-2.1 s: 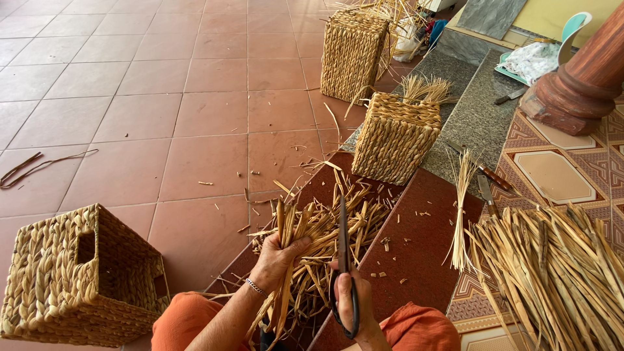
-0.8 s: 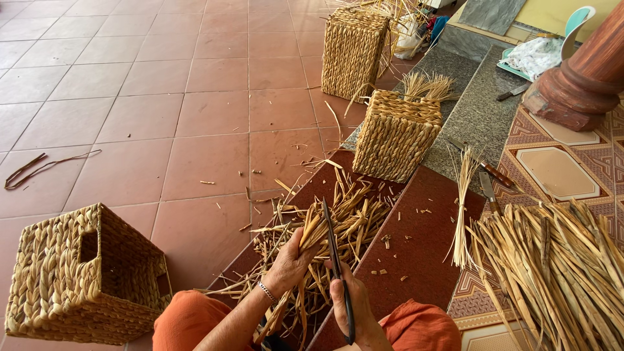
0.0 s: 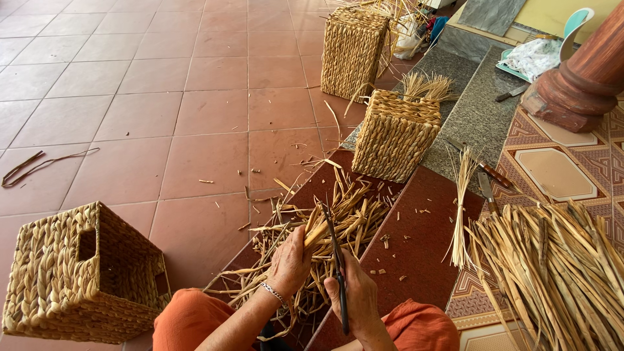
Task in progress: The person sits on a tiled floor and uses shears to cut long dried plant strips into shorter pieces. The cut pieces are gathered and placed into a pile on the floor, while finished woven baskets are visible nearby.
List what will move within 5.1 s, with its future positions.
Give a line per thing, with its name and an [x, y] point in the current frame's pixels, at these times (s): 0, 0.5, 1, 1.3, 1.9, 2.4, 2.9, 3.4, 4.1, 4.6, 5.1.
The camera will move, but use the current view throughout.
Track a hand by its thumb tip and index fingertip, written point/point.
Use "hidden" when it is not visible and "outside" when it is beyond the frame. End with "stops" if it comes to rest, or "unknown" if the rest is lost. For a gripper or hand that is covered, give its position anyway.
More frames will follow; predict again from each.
black metal shears: [338, 265] [366, 250] [388, 260] [388, 265] [391, 271] [391, 271] [391, 271] [391, 271] [388, 269] [375, 261] [356, 250]
bunch of long dried plant strips: [294, 261] [282, 266] [279, 205] [282, 190] [301, 210] [266, 220] [330, 264] [319, 241] [294, 239] [291, 233] [290, 236]
left hand: [309, 245]/[306, 232] [311, 241]/[310, 234] [293, 186]/[297, 182] [299, 172]/[301, 167] [317, 173]/[317, 185] [184, 182]/[185, 190] [280, 255]/[253, 228] [327, 253]/[326, 235] [304, 233]/[304, 240] [302, 230]/[302, 232] [301, 232]/[301, 232]
right hand: [329, 278]/[340, 252] [358, 258]/[356, 253] [379, 272]/[399, 258] [378, 278]/[391, 267] [294, 249]/[293, 245] [342, 237]/[348, 236] [351, 240]/[358, 247] [364, 228]/[364, 212] [381, 279]/[402, 267] [382, 271]/[363, 261] [355, 265]/[346, 247]

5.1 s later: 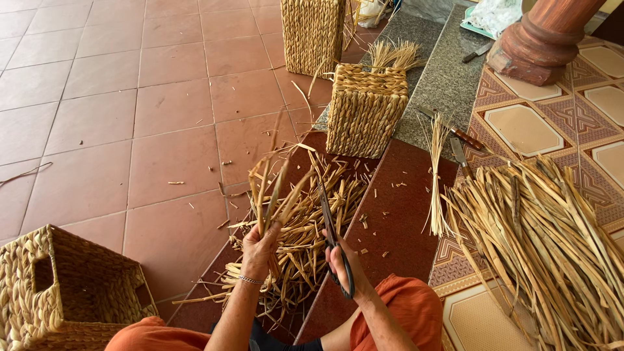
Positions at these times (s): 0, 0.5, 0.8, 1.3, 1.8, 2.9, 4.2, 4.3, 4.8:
black metal shears: [332, 237] [332, 231] [338, 230] [337, 222] [346, 213] [332, 235] [363, 244] [366, 236] [362, 242]
bunch of long dried plant strips: [267, 229] [270, 233] [269, 233] [277, 236] [284, 234] [291, 237] [271, 201] [281, 207] [394, 232]
left hand: [278, 224]/[279, 224] [287, 229]/[286, 232] [286, 228]/[285, 232] [295, 233]/[295, 230] [300, 236]/[300, 230] [299, 230]/[294, 217] [275, 214]/[274, 210] [289, 221]/[284, 216] [358, 259]/[360, 220]
right hand: [336, 249]/[326, 231] [332, 239]/[325, 230] [337, 238]/[328, 230] [336, 232]/[332, 216] [345, 223]/[341, 199] [340, 246]/[326, 233] [356, 248]/[366, 241] [344, 251]/[354, 241] [357, 231]/[353, 224]

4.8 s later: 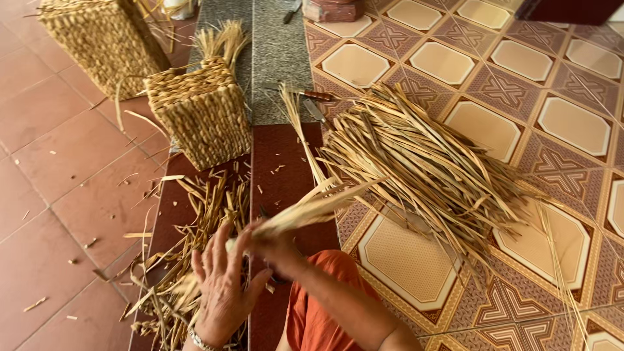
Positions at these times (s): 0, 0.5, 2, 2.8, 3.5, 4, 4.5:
black metal shears: [273, 241] [273, 248] [273, 248] [273, 248] [274, 244] [336, 196] [315, 209]
bunch of long dried plant strips: [288, 219] [414, 152] hidden hidden hidden hidden hidden
tied bundle of thin pale strips: [303, 139] [303, 139] [305, 141] [253, 220] [199, 254] [281, 296] [220, 265]
left hand: [264, 268]/[243, 232] [262, 273]/[255, 256] [321, 198]/[301, 173] [239, 291]/[232, 261] [204, 347]/[192, 326] outside/[241, 345] outside/[218, 337]
right hand: [251, 241]/[247, 236] [437, 147]/[432, 150] [352, 203]/[355, 170] [354, 190]/[358, 171] [285, 260]/[283, 247] [329, 203]/[340, 198] [316, 218]/[323, 207]

